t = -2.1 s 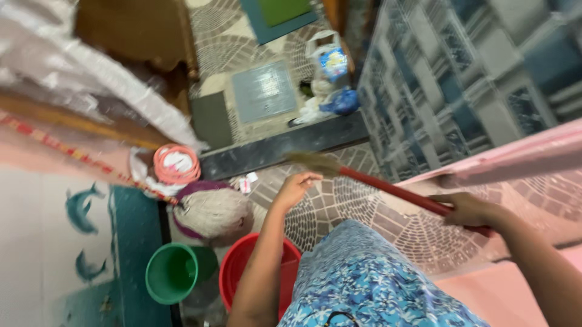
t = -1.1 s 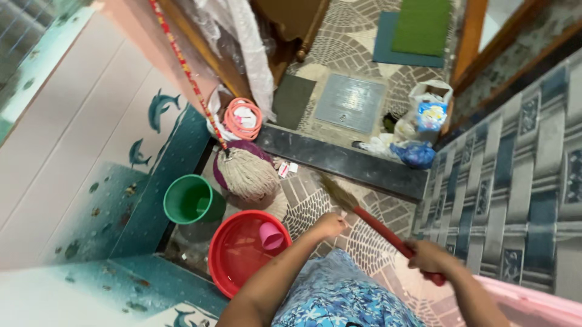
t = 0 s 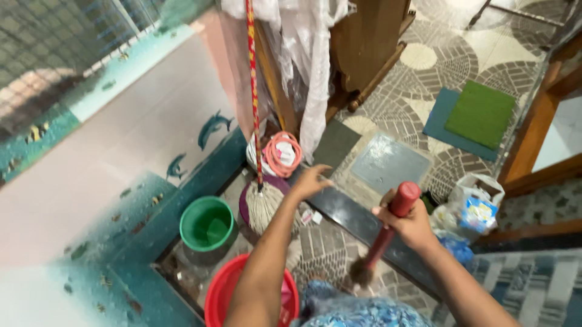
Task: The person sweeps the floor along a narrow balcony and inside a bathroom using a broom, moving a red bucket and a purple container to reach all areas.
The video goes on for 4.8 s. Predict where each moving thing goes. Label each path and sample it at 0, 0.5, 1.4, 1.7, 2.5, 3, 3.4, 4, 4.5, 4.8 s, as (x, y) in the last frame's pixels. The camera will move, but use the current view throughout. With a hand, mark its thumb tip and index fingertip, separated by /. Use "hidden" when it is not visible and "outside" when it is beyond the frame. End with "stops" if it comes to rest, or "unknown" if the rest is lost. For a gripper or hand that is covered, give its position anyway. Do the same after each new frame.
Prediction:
grass broom with red handle: (375, 254) (374, 188) (362, 132) (347, 146) (317, 193) (305, 219) (313, 213) (306, 204) (299, 197) (290, 198)
string mop with red floral handle: (255, 95) (255, 83) (244, 70) (234, 104) (126, 263) outside outside outside outside outside
left hand: (331, 184)/(328, 168) (274, 98)/(263, 88) (253, 68)/(254, 54) (240, 96)/(233, 99) (93, 249)/(107, 254) outside outside outside outside outside
right hand: (375, 212)/(385, 210) (361, 151)/(368, 147) (339, 116)/(342, 116) (310, 124)/(312, 123) (240, 180)/(242, 174) (214, 225)/(218, 219) (223, 219)/(224, 212) (221, 227)/(220, 220) (220, 232)/(219, 226) (199, 231)/(200, 224)

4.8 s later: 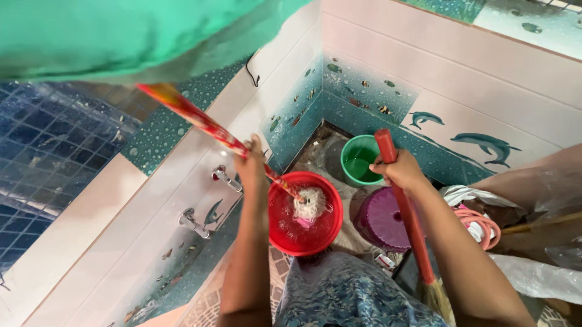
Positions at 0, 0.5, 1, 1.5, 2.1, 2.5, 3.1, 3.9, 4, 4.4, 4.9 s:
grass broom with red handle: (424, 263) (436, 272) (429, 269) (415, 226) (442, 243) (494, 267) (455, 277) (514, 125) (531, 90) (575, 14) outside
string mop with red floral handle: (250, 159) (236, 166) (239, 167) (222, 170) stops
left hand: (252, 139)/(252, 148) (236, 146)/(210, 159) (242, 155)/(216, 168) (402, 226)/(405, 195) (476, 303)/(498, 304) (397, 180)/(390, 185) (390, 157)/(407, 171) (336, 141)/(357, 145) (330, 139)/(350, 143) (303, 144)/(322, 145) (313, 140)/(332, 142)
right hand: (371, 168)/(377, 167) (385, 173)/(390, 172) (420, 169)/(425, 169) (464, 156)/(479, 140) (475, 325)/(504, 324) outside outside outside outside outside outside

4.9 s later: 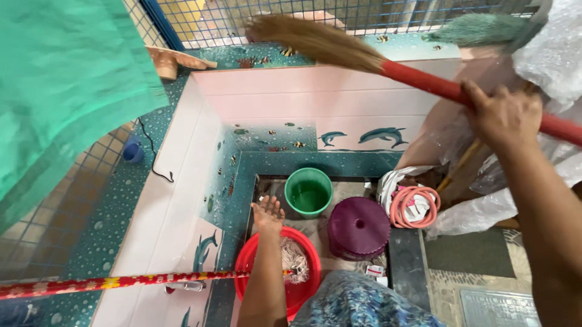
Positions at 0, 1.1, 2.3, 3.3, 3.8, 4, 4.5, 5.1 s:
grass broom with red handle: (395, 71) (371, 140) (367, 40) (349, 33) (341, 39) (326, 50) (320, 55) (374, 33)
turquoise plastic broom: (514, 29) (514, 29) (514, 29) (521, 20) outside outside (490, 38) outside
left hand: (250, 203)/(267, 197) (390, 167)/(416, 148) (409, 84)/(413, 67) (401, 63)/(404, 49) (397, 64)/(403, 48) (391, 66)/(390, 67) (387, 74)/(384, 68) (391, 57)/(391, 39)
right hand: (464, 110)/(466, 86) (433, 191)/(450, 175) (483, 80)/(489, 73) (483, 22)/(478, 18) (465, 8)/outside (409, 30)/(404, 16) (487, 44)/(497, 30) (438, 24)/outside

